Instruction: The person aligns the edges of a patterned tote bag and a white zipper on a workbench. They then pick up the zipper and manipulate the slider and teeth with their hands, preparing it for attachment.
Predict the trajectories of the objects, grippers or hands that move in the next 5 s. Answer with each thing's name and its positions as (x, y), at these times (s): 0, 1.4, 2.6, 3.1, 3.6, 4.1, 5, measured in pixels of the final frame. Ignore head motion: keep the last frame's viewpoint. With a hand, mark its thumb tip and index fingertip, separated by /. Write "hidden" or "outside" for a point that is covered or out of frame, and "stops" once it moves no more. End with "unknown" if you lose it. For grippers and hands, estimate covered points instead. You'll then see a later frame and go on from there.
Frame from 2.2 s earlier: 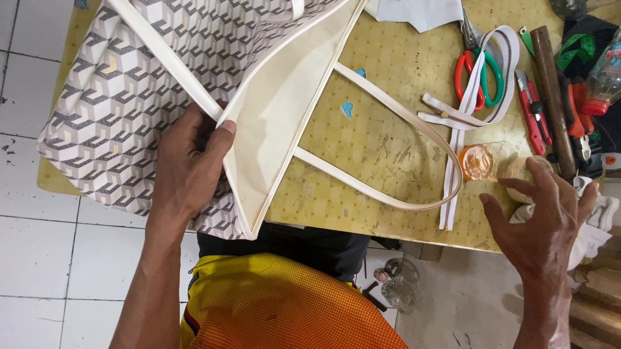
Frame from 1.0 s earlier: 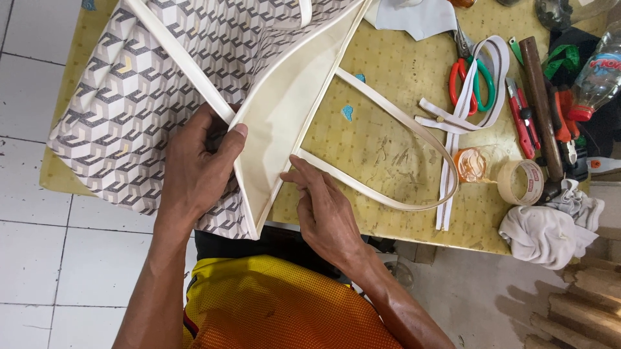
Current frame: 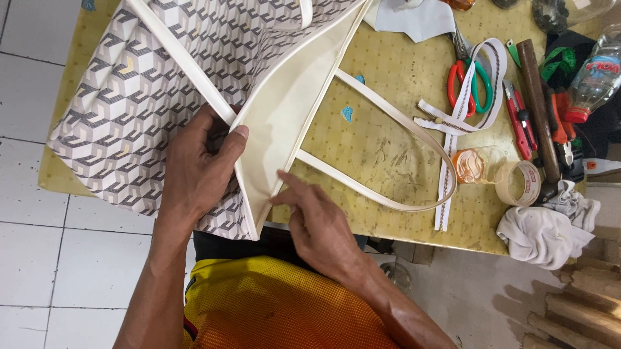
patterned tote bag: (206, 95) (205, 97) (206, 96) (205, 96) (207, 97) (210, 97) (198, 71)
left hand: (244, 130)/(240, 119) (243, 129)/(240, 119) (245, 130)/(242, 119) (243, 130)/(241, 119) (256, 144)/(245, 127) (266, 164)/(253, 130) (193, 215)/(183, 197)
right hand: (301, 210)/(281, 170) (292, 218)/(259, 201) (297, 215)/(268, 190) (290, 228)/(259, 207) (294, 226)/(272, 202) (266, 202)/(263, 202) (257, 167)/(257, 159)

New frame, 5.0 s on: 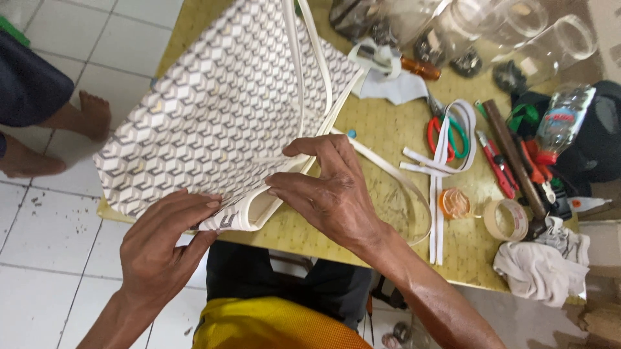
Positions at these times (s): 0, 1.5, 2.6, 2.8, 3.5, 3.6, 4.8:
patterned tote bag: (233, 121) (229, 110) (230, 128) (229, 127) (227, 121) (223, 115) (204, 113)
left hand: (218, 226)/(213, 210) (225, 213)/(229, 207) (237, 261)/(249, 252) (238, 262)/(250, 252) (225, 231)/(223, 220) (220, 228)/(213, 214) (287, 152)/(273, 127)
right hand: (269, 186)/(269, 179) (311, 219)/(299, 218) (304, 266)/(296, 214) (303, 268)/(298, 218) (352, 227)/(378, 195) (362, 219)/(387, 187) (398, 38)/outside

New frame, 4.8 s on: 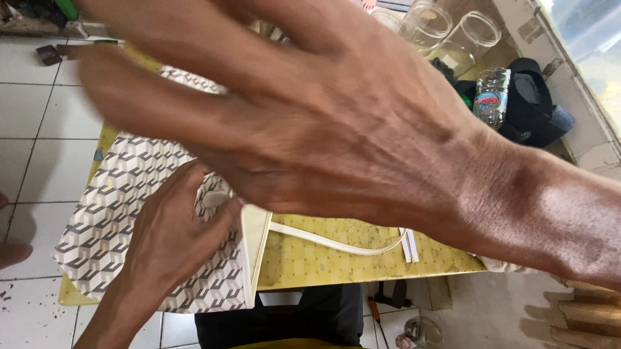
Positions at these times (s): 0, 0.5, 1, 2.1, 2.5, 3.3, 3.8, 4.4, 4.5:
patterned tote bag: (146, 179) (196, 171) (182, 165) (138, 179) (132, 194) (143, 170) (151, 173) (161, 175) (161, 175)
left hand: (235, 196)/(219, 174) (27, 88)/(98, 118) outside (0, 133)/(33, 146) (87, 150)/(117, 175) (144, 205)/(116, 183) unknown
right hand: (288, 89)/(271, 58) (327, 102)/(348, 75) (316, 185)/(322, 160) (296, 181)/(304, 154) (266, 172)/(251, 163) (380, 216)/(385, 197) (426, 241)/(436, 230) (395, 173)/(393, 164) (391, 175)/(388, 163)

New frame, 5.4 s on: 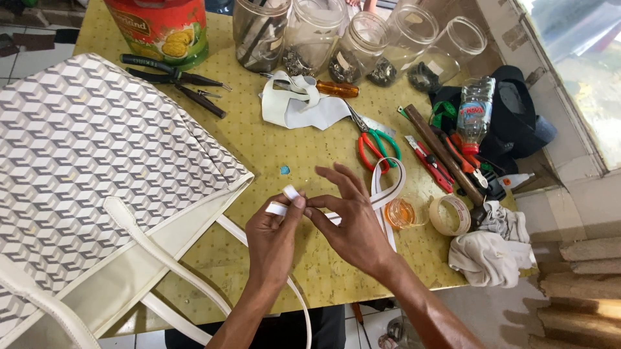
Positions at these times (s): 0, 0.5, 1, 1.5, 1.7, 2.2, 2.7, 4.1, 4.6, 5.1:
white zipper: (386, 194) (373, 202) (370, 189) (368, 192) (368, 194) (365, 195) (364, 194) (377, 195) stops
crumpled white rag: (488, 258) (488, 258) (487, 243) (487, 240) (487, 239) (481, 240) stops
left hand: (302, 200)/(305, 190) (308, 209)/(306, 207) (317, 221)/(322, 218) (304, 211)/(302, 209) (301, 210)/(300, 207) (297, 208)/(303, 213) (299, 212)/(301, 207) (312, 254)/(291, 215) (316, 253)/(308, 238) (324, 259)/(325, 256)
right hand: (311, 209)/(307, 205) (503, 269)/(527, 255) (495, 264)/(501, 252) (495, 260)/(495, 253) (493, 262)/(512, 258) (507, 249)/(546, 236) (397, 227)/(398, 219) (327, 253)/(320, 254) (341, 255)/(339, 246) (327, 262)/(329, 251)

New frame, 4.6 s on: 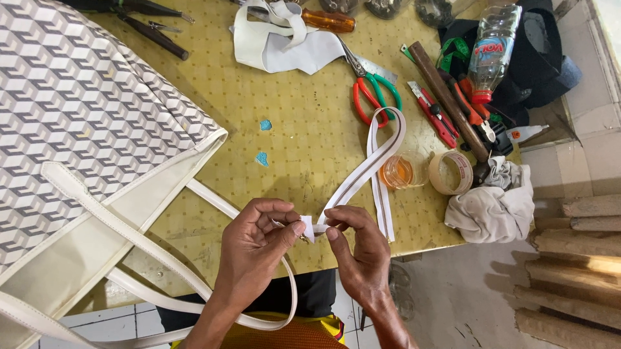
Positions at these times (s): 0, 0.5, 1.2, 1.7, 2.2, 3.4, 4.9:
left hand: (301, 229)/(293, 211) (311, 236)/(312, 233) (315, 242)/(316, 233) (315, 242)/(320, 231) (313, 243)/(321, 232) (316, 245)/(323, 236) (317, 246)/(324, 242)
right hand: (330, 230)/(329, 221) (314, 239)/(316, 229) (322, 236)/(324, 228) (321, 238)/(324, 229) (318, 240)/(324, 231) (324, 236)/(327, 234) (325, 246)/(331, 236)

